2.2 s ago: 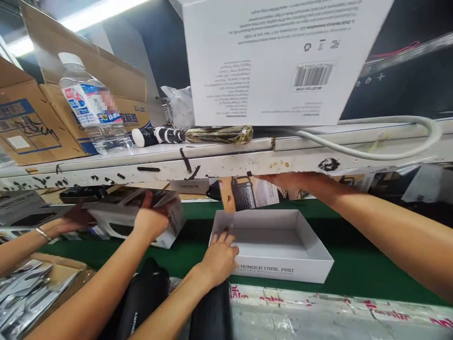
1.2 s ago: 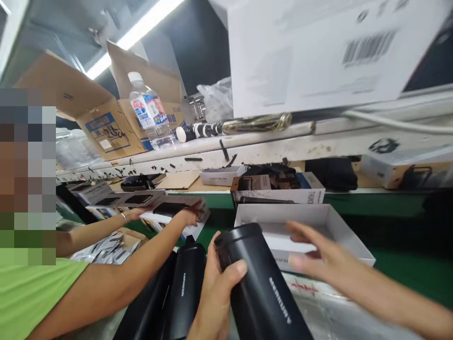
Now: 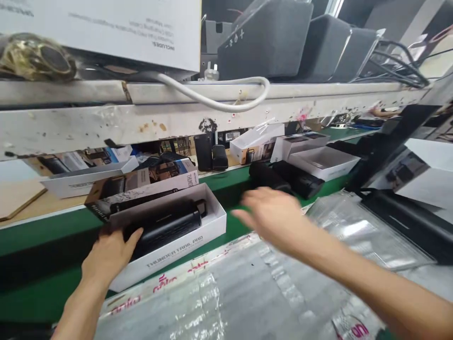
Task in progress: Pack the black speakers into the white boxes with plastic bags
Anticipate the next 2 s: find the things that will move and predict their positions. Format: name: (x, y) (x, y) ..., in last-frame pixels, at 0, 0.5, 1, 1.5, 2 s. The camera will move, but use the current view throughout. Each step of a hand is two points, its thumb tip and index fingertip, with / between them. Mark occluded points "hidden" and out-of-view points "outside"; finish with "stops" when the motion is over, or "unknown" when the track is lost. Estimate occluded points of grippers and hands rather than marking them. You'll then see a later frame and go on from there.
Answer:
black cylindrical speaker: (163, 228) (159, 228) (160, 234) (138, 229) (142, 234)
clear plastic packaging: hidden hidden hidden (192, 205) (180, 221)
left hand: (131, 230)/(121, 225) (158, 239)/(151, 223) (159, 258)/(161, 215) (137, 256)/(134, 217) (129, 263)/(133, 220)

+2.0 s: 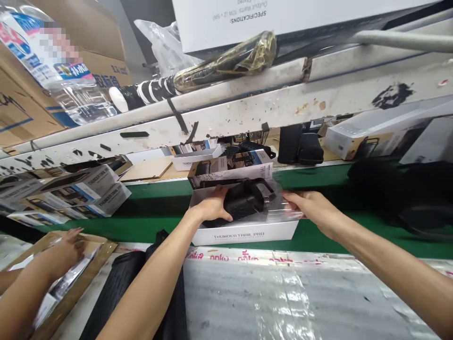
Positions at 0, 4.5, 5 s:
black cylindrical speaker: (239, 201) (119, 206) hidden
left hand: (230, 220)/(231, 188) (207, 225)/(205, 215) (215, 217)/(215, 213)

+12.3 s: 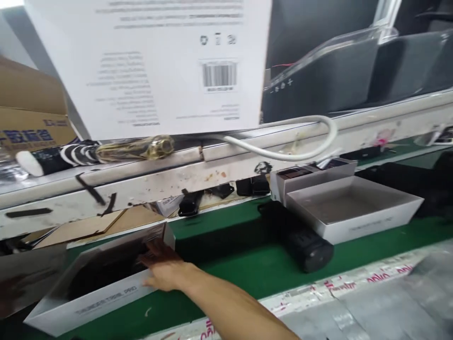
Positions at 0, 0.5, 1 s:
black cylindrical speaker: (297, 236) (285, 232) (256, 251)
right hand: (136, 292)/(135, 262) (283, 241)/(285, 215) (284, 244)/(269, 241)

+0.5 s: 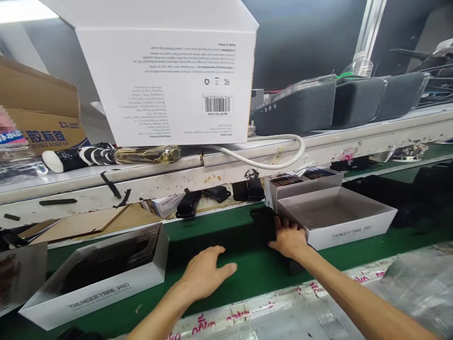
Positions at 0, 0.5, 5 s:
black cylindrical speaker: (276, 234) (249, 250) (237, 253)
left hand: (236, 266)/(228, 252) (255, 240)/(241, 238) (262, 270)/(254, 229)
right hand: (274, 243)/(277, 218) (274, 244)/(261, 242) (364, 224)/(368, 240)

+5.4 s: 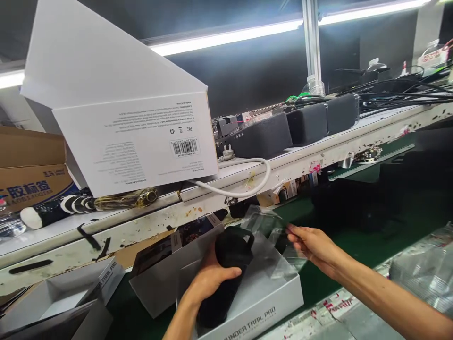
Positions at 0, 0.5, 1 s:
black cylindrical speaker: (225, 276) (231, 277) (224, 295)
white box tray: (244, 293) (244, 293) (229, 297)
clear plastic packaging: (273, 241) (267, 259) (267, 277)
left hand: (238, 272)/(222, 235) (253, 288)/(241, 242) (182, 277)/(172, 266)
right hand: (284, 226)/(288, 232) (266, 243)/(268, 243) (279, 301)/(266, 258)

